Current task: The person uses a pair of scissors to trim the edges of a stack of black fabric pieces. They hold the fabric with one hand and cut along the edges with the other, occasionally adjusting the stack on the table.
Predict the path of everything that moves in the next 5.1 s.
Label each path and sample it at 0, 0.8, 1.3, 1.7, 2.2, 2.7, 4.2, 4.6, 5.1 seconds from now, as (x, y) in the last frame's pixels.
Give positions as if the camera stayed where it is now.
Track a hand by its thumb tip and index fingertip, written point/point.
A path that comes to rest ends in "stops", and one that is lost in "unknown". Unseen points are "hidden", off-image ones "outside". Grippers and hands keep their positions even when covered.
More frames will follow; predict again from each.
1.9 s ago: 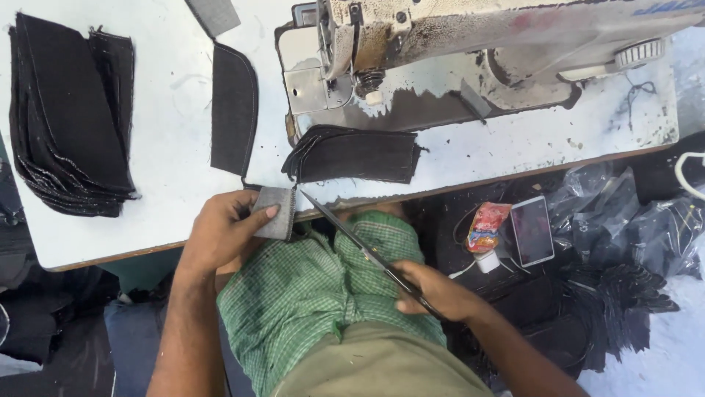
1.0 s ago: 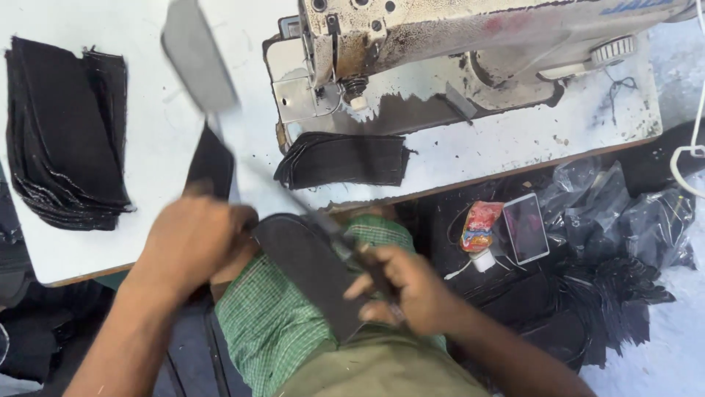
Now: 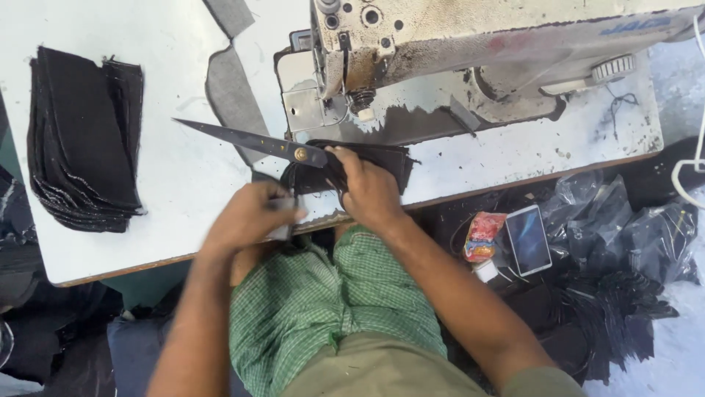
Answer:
large black scissors: (292, 152) (362, 257) (324, 203) (372, 225) (360, 141) (300, 143) (322, 199) (424, 118) (306, 161)
curved black fabric piece: (280, 215) (271, 220) (295, 234) (319, 256) (344, 168) (364, 162) (357, 163) hidden hidden
curved black fabric piece: (235, 105) (235, 105) (235, 105) (212, 171) (244, 175) (272, 214) (299, 247) (351, 165) (355, 159)
curved black fabric piece: (229, 13) (229, 13) (229, 13) (204, 63) (215, 102) (215, 102) (234, 141) (244, 172) (242, 172)
curved black fabric piece: hidden hidden hidden hidden (191, 8) (191, 8) (198, 23) (222, 130) (222, 130)
left hand: (299, 205)/(284, 210) (276, 223)/(274, 219) (299, 255)/(298, 248) (254, 232)/(256, 224) (307, 180)/(297, 189) (275, 218)/(261, 217) (274, 259)/(278, 242) (304, 205)/(300, 206) (304, 187)/(295, 192)
right hand: (344, 182)/(341, 148) (389, 317)/(380, 279) (333, 262)/(340, 221) (384, 294)/(386, 244) (410, 170)/(401, 141) (331, 180)/(341, 148) (334, 268)/(343, 226) (404, 166)/(433, 141) (344, 180)/(352, 150)

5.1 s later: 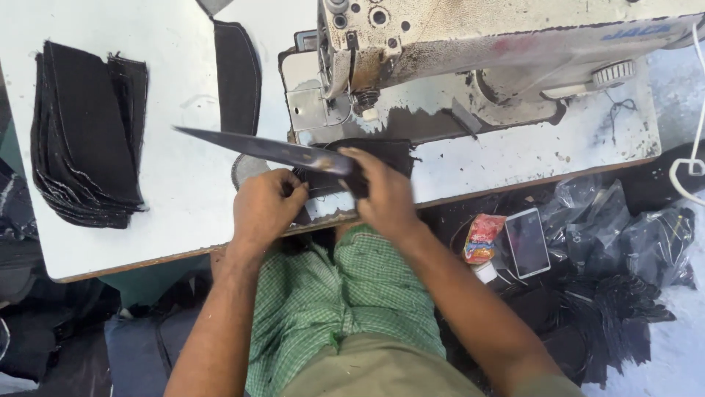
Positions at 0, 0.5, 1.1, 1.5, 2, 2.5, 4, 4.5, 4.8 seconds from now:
large black scissors: (308, 159) (304, 143) (364, 253) (338, 221) (437, 152) (379, 157) (363, 262) (342, 232) (291, 201)
curved black fabric piece: (248, 169) (271, 221) (282, 221) (299, 241) (357, 215) (350, 166) stops
curved black fabric piece: (237, 77) (237, 77) (237, 77) (237, 77) (254, 168) (269, 140) (268, 202) (237, 196) (286, 241)
curved black fabric piece: (215, 6) (215, 6) (215, 6) (215, 6) (212, 58) (201, 90) (201, 90) (201, 90) (241, 129)
curved black fabric piece: hidden hidden hidden hidden hidden hidden (193, 1) (193, 1) (216, 16)
left hand: (306, 185)/(297, 190) (271, 218)/(268, 215) (275, 219)/(275, 218) (293, 250)/(292, 244) (298, 240)/(285, 241) (313, 169)/(296, 187) (274, 206)/(265, 202) (251, 250)/(257, 235) (287, 313)/(293, 286)
right hand: (346, 178)/(355, 149) (331, 184)/(346, 149) (388, 310)/(378, 273) (351, 281)/(360, 240) (402, 206)/(430, 176) (392, 173)/(409, 153) (387, 319)/(378, 280) (355, 290)/(359, 256) (298, 263)/(305, 226)

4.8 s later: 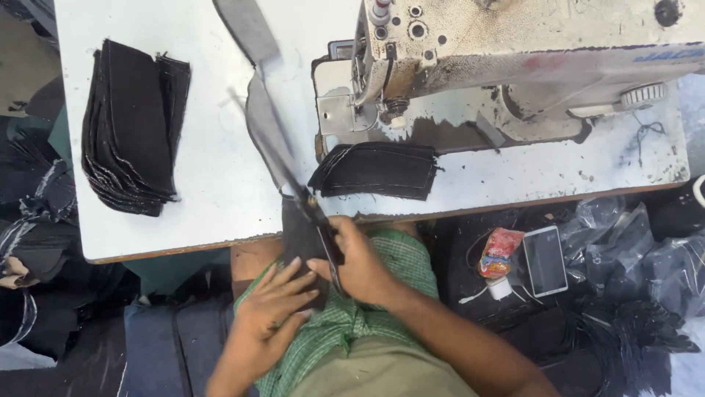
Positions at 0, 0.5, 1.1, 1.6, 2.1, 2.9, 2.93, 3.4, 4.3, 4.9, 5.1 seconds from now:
large black scissors: (308, 204) (348, 238) (423, 207) (398, 152) (315, 144) (381, 261) (381, 268) (379, 254) (387, 218) (450, 132) (421, 143)
curved black fabric piece: (303, 243) (339, 269) (378, 264) (374, 168) (381, 160) (371, 172) (371, 172) (371, 172) (371, 172) hidden hidden
curved black fabric piece: (270, 132) (249, 167) (258, 218) (291, 163) (301, 200) (299, 224) (302, 225) (305, 240) (330, 238) (377, 173) (372, 172)
curved black fabric piece: (248, 28) (246, 55) (261, 134) (261, 134) (261, 134) (261, 134) (261, 134) (261, 134) (318, 114) (324, 232) (320, 228)
curved black fabric piece: hidden hidden (308, 3) (308, 3) (308, 3) (308, 3) (308, 3) (308, 3) (309, 22) (286, 120) (286, 120)
left hand: (302, 314)/(308, 287) (295, 260)/(293, 247) (313, 280)/(298, 277) (327, 177)/(317, 184) (310, 204)/(296, 200) (295, 223)/(295, 221) (296, 224)/(295, 221) (298, 239)/(297, 239) (299, 220)/(311, 204) (341, 194)/(330, 198) (330, 180)/(316, 190)
right hand: (313, 265)/(321, 228) (371, 293)/(374, 250) (418, 260)/(432, 225) (434, 183)/(432, 145) (368, 176)/(357, 139) (410, 315)/(399, 287) (411, 323)/(400, 291) (395, 313)/(393, 280) (370, 290)/(381, 244) (427, 170)/(463, 152) (416, 170)/(449, 156)

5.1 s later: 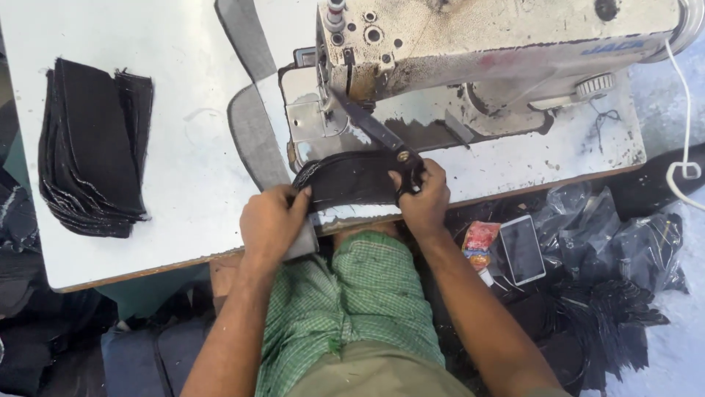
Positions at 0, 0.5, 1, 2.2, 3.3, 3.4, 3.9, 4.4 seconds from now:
large black scissors: (397, 149) (291, 163) (330, 172) (296, 236) (358, 170) (345, 177) (294, 158) (367, 270)
curved black fabric piece: (302, 239) (287, 238) (269, 225) (287, 265) (344, 186) (340, 190) (352, 173) (348, 176)
curved black fabric piece: (258, 138) (258, 138) (258, 138) (272, 145) (295, 252) (294, 252) (267, 237) (269, 237)
left hand: (307, 191)/(295, 202) (303, 204)/(288, 208) (273, 230)/(265, 201) (277, 272)/(288, 248) (301, 193)/(290, 204) (298, 191)/(288, 206) (274, 230)/(267, 210) (275, 229)/(275, 220)
right hand: (394, 175)/(424, 161) (324, 193)/(332, 159) (342, 219)/(357, 178) (318, 290)/(319, 247) (404, 188)/(394, 156) (392, 194)/(382, 161) (335, 190)/(336, 156) (393, 323)/(382, 291)

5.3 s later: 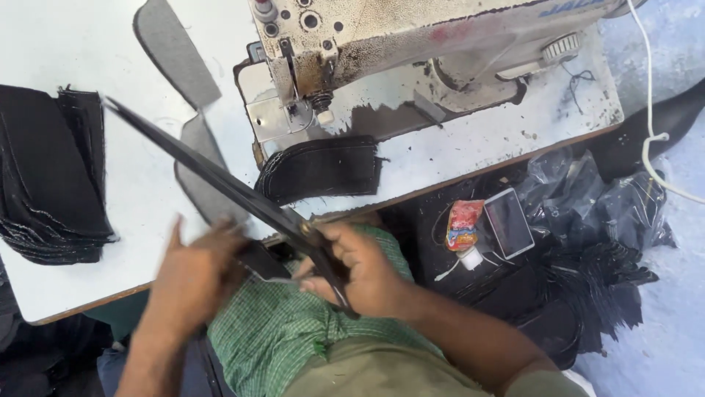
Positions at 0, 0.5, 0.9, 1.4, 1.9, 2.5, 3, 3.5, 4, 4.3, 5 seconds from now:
large black scissors: (295, 228) (379, 179) (324, 148) (262, 148) (293, 172) (345, 252) (324, 248) (303, 256) (312, 202) (361, 159) (304, 177)
curved black fabric piece: (264, 262) (329, 233) (320, 177) (325, 168) (334, 170) (334, 170) (334, 170) (334, 170) (334, 170) hidden hidden
curved black fabric piece: (209, 176) (253, 300) (267, 236) (266, 244) (266, 238) (269, 244) (266, 270) (269, 279) (291, 267) (318, 196) (329, 185)
curved black fabric piece: (176, 53) (230, 185) (224, 184) (224, 184) (224, 184) (224, 184) (224, 184) (224, 184) (249, 202) (242, 219) (231, 198)
curved black fabric piece: hidden (188, 65) (195, 73) (195, 73) (195, 73) (195, 73) (195, 73) (195, 73) (214, 80) (214, 131) (212, 98)
curved black fabric piece: hidden hidden hidden hidden hidden hidden hidden hidden hidden (219, 24) (208, 5)
left hand: (251, 274)/(256, 242) (276, 279)/(273, 273) (269, 192)/(261, 202) (277, 217)/(266, 214) (258, 239)/(262, 228) (257, 243)/(259, 231) (249, 274)/(252, 268) (260, 284)/(263, 276) (275, 297)/(275, 284) (269, 249)/(258, 256) (287, 193)/(276, 205)
right hand: (309, 287)/(307, 238) (377, 222)/(391, 188) (380, 173)/(364, 141) (325, 177)/(309, 140) (325, 215)/(331, 172) (372, 302)/(363, 270) (354, 302)/(353, 263) (336, 306)/(340, 255) (329, 268)/(335, 225) (364, 189)/(388, 161) (362, 180)/(356, 155)

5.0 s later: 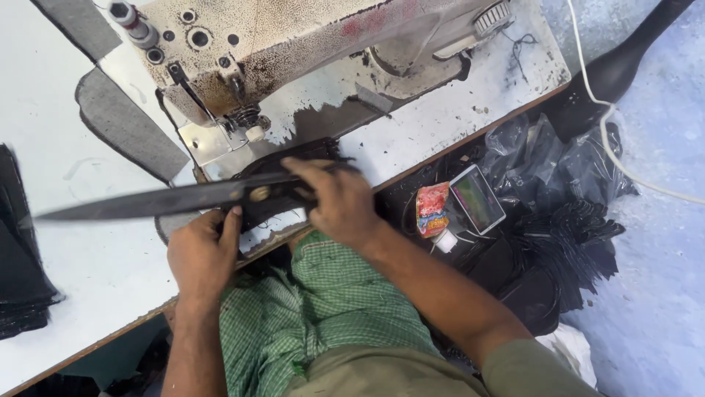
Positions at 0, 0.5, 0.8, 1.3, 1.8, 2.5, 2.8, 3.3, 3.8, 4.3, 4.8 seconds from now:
large black scissors: (245, 192) (210, 180) (203, 181) (280, 243) (278, 260) (272, 265) (305, 250) (309, 268) (263, 249) (315, 155) (252, 183)
curved black fabric piece: (281, 193) (274, 191) (266, 197) (282, 184) (282, 184) (282, 184) (282, 184) (282, 184) (282, 184) hidden hidden
curved black fabric piece: (174, 226) (219, 252) (216, 270) (219, 263) (217, 268) (217, 273) (217, 270) (223, 272) (259, 307) (274, 190) (267, 198)
curved black fabric piece: (130, 124) (112, 140) (137, 197) (137, 197) (137, 197) (137, 197) (137, 197) (137, 197) (156, 202) (182, 217) (171, 205)
curved black fabric piece: (83, 24) (68, 21) (78, 71) (78, 71) (78, 71) (78, 71) (78, 71) (78, 71) (78, 71) (142, 130) (121, 109)
left hand: (237, 209)/(229, 223) (219, 247)/(206, 252) (209, 276)/(206, 271) (206, 269)/(207, 264) (206, 266)/(209, 260) (208, 269)/(210, 264) (204, 275)/(206, 269) (209, 280)/(212, 271) (249, 320)/(250, 303) (238, 230)/(228, 234) (222, 206)/(219, 225)
right hand: (311, 183)/(295, 159) (285, 199)/(260, 163) (282, 197)/(253, 163) (315, 293)/(310, 244) (316, 315)/(304, 272) (315, 320)/(301, 272) (349, 316)/(335, 268) (351, 318)/(339, 285) (284, 311)/(283, 264) (329, 177)/(347, 151) (315, 193)/(296, 165)

